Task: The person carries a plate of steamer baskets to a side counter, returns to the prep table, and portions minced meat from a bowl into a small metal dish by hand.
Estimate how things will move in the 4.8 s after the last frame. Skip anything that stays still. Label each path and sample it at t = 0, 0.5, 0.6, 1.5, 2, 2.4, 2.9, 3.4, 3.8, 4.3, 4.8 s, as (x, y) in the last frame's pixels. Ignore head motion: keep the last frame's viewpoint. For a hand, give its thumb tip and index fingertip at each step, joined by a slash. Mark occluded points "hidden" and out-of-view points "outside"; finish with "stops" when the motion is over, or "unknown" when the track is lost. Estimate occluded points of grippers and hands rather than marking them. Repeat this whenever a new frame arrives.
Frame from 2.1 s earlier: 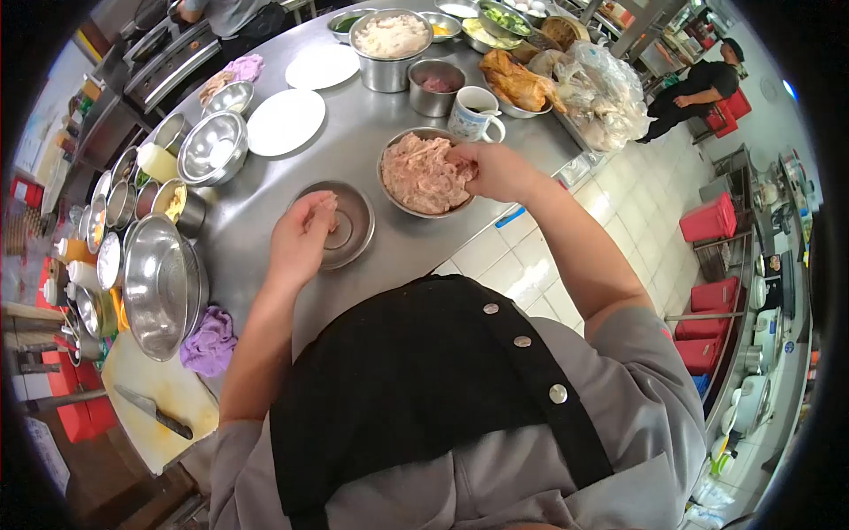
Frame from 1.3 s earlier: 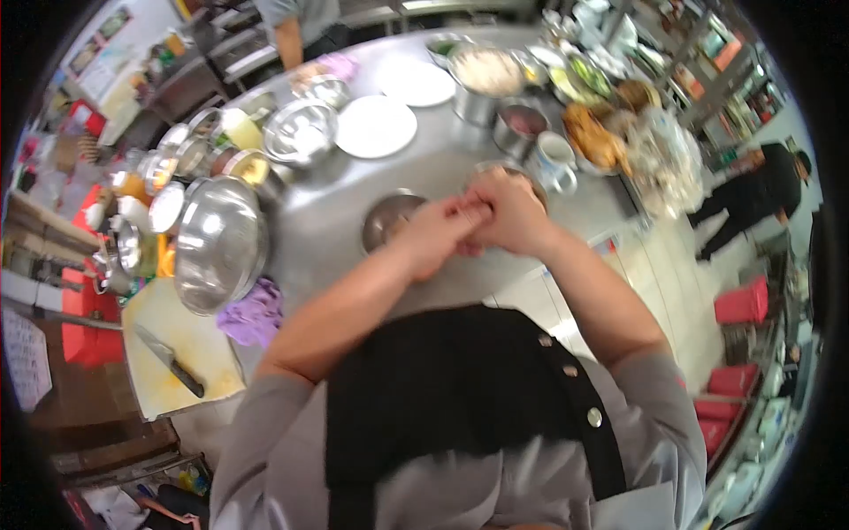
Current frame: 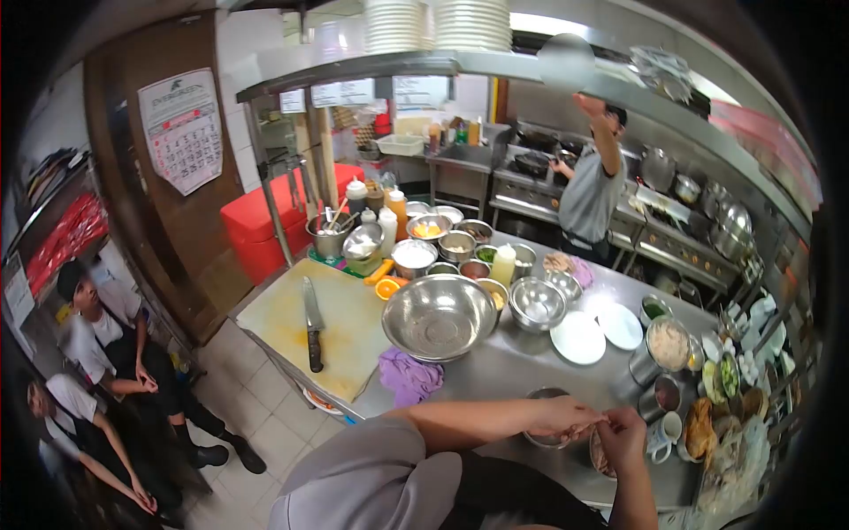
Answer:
lump of minced meat: (578, 428) (546, 406) (539, 410) (550, 415) (556, 417) (561, 417) (568, 416) (549, 409) (540, 427) stops
left hand: (600, 413)/(594, 430) (555, 397)/(555, 411) (549, 399)/(551, 410) (559, 413)/(568, 412) (571, 409)/(570, 414) (596, 421)/(596, 424) (591, 402)/(595, 418) (572, 391)/(570, 394) (579, 393)/(575, 396) (583, 406)/(578, 407) (584, 404)/(583, 401)
right hand: (602, 422)/(606, 418) (567, 404)/(568, 393) (554, 405)/(554, 395) (545, 424)/(548, 416) (595, 427)/(596, 424) (590, 439)/(589, 433) (632, 444)/(632, 444) (652, 438)/(654, 437) (651, 444)/(651, 444) (630, 443)/(630, 435) (658, 430)/(661, 425)

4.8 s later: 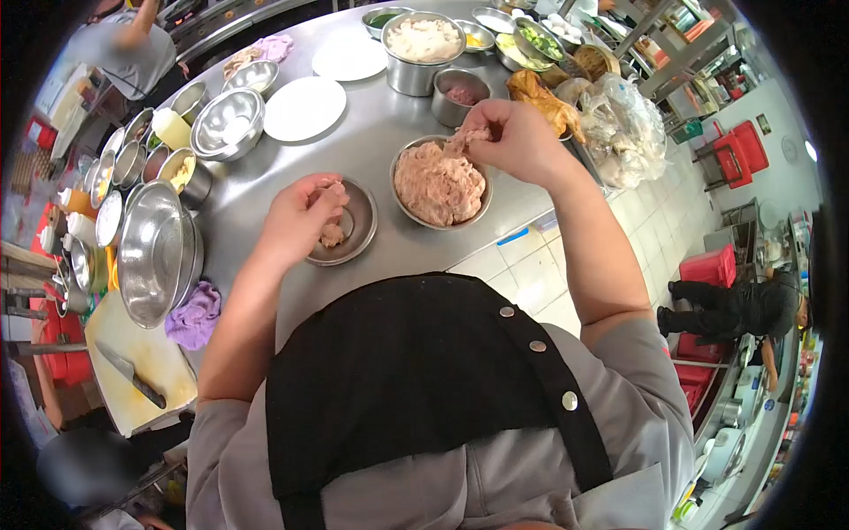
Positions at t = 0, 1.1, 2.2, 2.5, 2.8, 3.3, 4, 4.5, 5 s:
lump of minced meat: (464, 139) (430, 143) (428, 150) (427, 152) (426, 152) (431, 150) (440, 143) (429, 135) (398, 162)
left hand: (337, 187)/(340, 180) (417, 141)/(432, 143) (441, 158)/(432, 152) (415, 146)/(421, 147) (407, 137)/(414, 136) (433, 150)/(426, 144) (441, 150)/(437, 150) (421, 118)/(426, 118) (399, 132)/(402, 133)
right hand: (475, 146)/(475, 137) (457, 164)/(452, 144) (453, 157)/(453, 150) (457, 163)/(455, 161) (453, 167)/(449, 165) (448, 167)/(445, 163) (450, 152)/(447, 146) (440, 163)/(431, 155) (445, 162)/(440, 158)

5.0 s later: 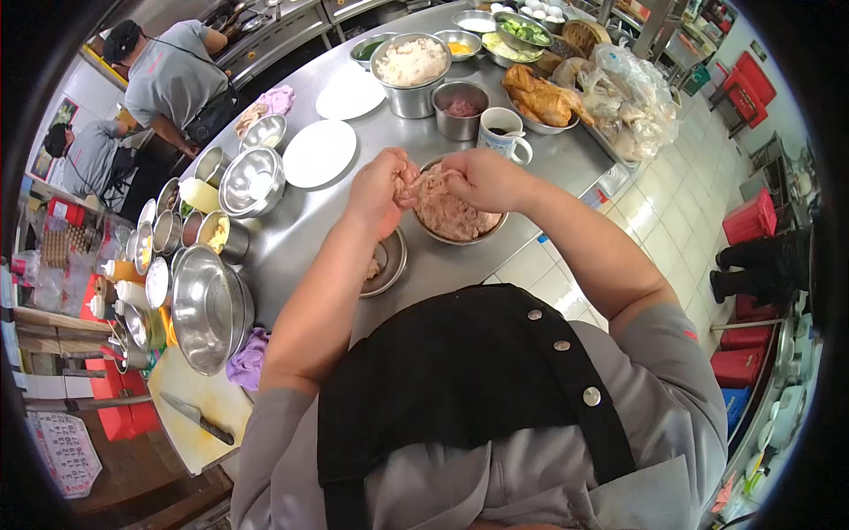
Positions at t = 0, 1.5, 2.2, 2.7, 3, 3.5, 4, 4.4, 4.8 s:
lump of minced meat: (407, 192) (346, 218) (337, 241) (379, 251) stops
left hand: (402, 163)/(406, 164) (335, 204)/(343, 196) (314, 219)/(339, 225) (310, 204)/(336, 208) (317, 212)/(335, 212) (334, 212)/(346, 210) (338, 215)/(350, 211) (342, 212)/(352, 207) (454, 198)/(438, 161)
right hand: (451, 182)/(448, 178) (462, 194)/(438, 167) (463, 191)/(441, 170) (469, 191)/(460, 179) (466, 178)/(458, 169) (470, 183)/(468, 172) (467, 183)/(461, 174) (471, 161)/(467, 153) (438, 193)/(425, 164)

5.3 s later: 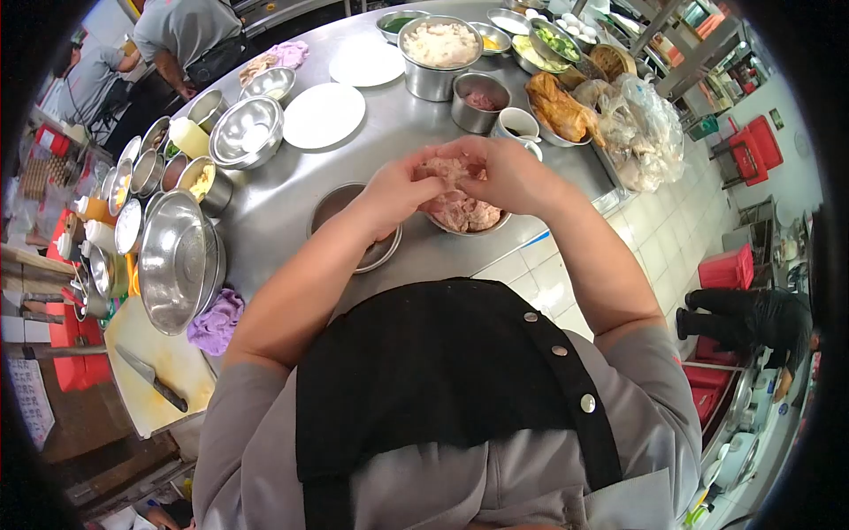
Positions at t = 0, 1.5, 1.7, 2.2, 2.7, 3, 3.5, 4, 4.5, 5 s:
lump of minced meat: (447, 171) (391, 175) (368, 187) (349, 224) (349, 224) hidden hidden hidden hidden hidden
lump of minced meat: hidden hidden hidden hidden hidden hidden (462, 150) (442, 168) (423, 170) (421, 176)
left hand: (445, 177)/(454, 165) (385, 154)/(403, 162) (365, 160)/(369, 160) (332, 201)/(340, 200) (335, 226)/(336, 223) (341, 225)/(340, 215) (345, 207)/(344, 197) (431, 164)/(444, 153) (419, 154)/(438, 146) (425, 172)/(436, 165)
right hand: (461, 187)/(444, 156) (457, 150)/(454, 139) (489, 142)/(484, 132) (487, 161)/(481, 151) (482, 163)/(477, 155) (466, 180)/(460, 166) (469, 162)/(471, 152) (459, 178)/(448, 159) (439, 177)/(437, 157) (453, 175)/(449, 162)

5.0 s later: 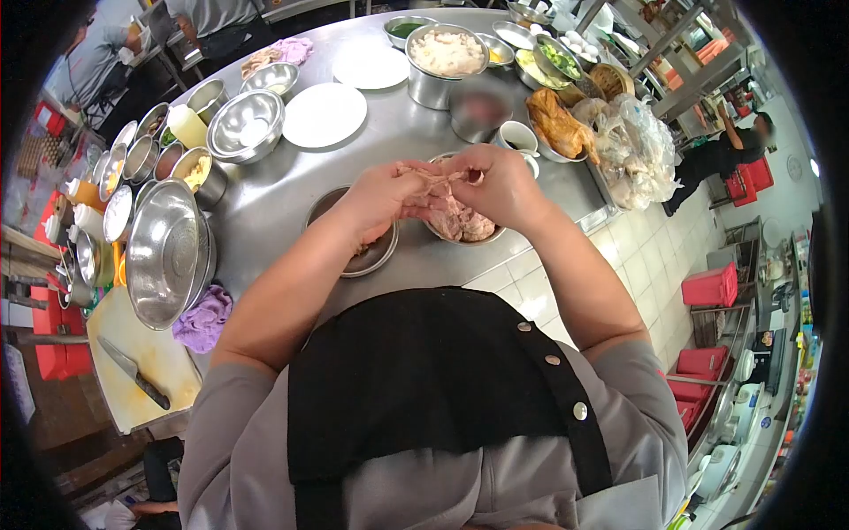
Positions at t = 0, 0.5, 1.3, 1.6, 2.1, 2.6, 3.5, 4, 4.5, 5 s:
lump of minced meat: (424, 183) (363, 174) hidden hidden hidden hidden hidden hidden hidden hidden
left hand: (429, 180)/(439, 173) (363, 152)/(374, 162) (373, 191)/(372, 187) (375, 198)/(375, 192) (451, 181)/(445, 165) (451, 185)/(451, 189) (442, 157)/(448, 163) (456, 179)/(451, 187) (455, 166)/(450, 183) (440, 167)/(448, 167)
right hand: (456, 185)/(454, 171) (482, 166)/(473, 158) (474, 171)/(472, 158) (460, 183)/(456, 163) (453, 183)/(464, 160) (468, 162)/(462, 156) (467, 176)/(470, 166) (466, 178)/(466, 167) (462, 178)/(458, 167) (468, 179)/(469, 174)

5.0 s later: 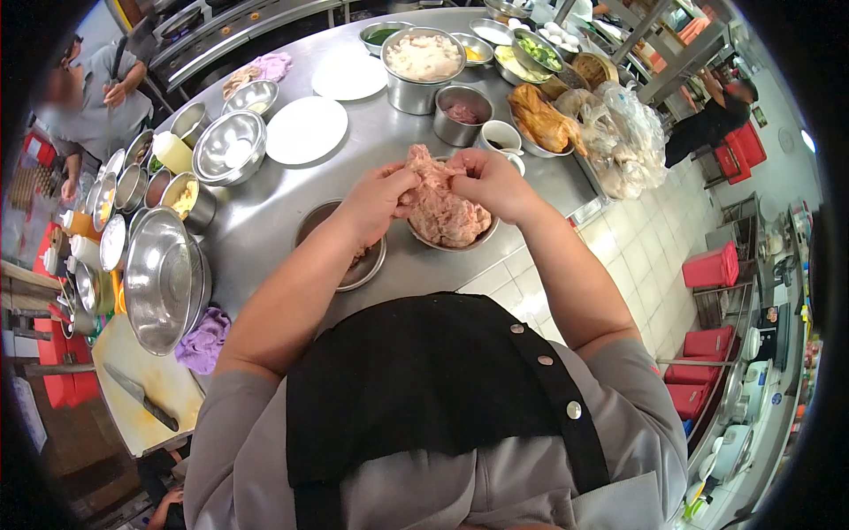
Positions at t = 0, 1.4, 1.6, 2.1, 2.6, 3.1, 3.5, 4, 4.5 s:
lump of minced meat: (424, 172) (404, 202) (402, 192) (398, 193) hidden hidden hidden hidden hidden
lump of minced meat: hidden hidden hidden hidden hidden hidden (479, 170) (491, 155) (495, 154)
left hand: (418, 177)/(428, 175) (403, 192)/(392, 211) (401, 180)/(391, 197) (399, 177)/(396, 196) (431, 184)/(426, 193) (372, 162)/(369, 165) (441, 190)/(448, 175) (465, 185)/(458, 172) (464, 178)/(457, 183)
right hand: (449, 186)/(449, 180) (473, 154)/(484, 167) (479, 147)/(476, 163) (503, 138)/(476, 143) (439, 187)/(436, 179) (478, 185)/(477, 184) (490, 151)/(466, 156) (499, 155)/(484, 145) (502, 147)/(493, 137)

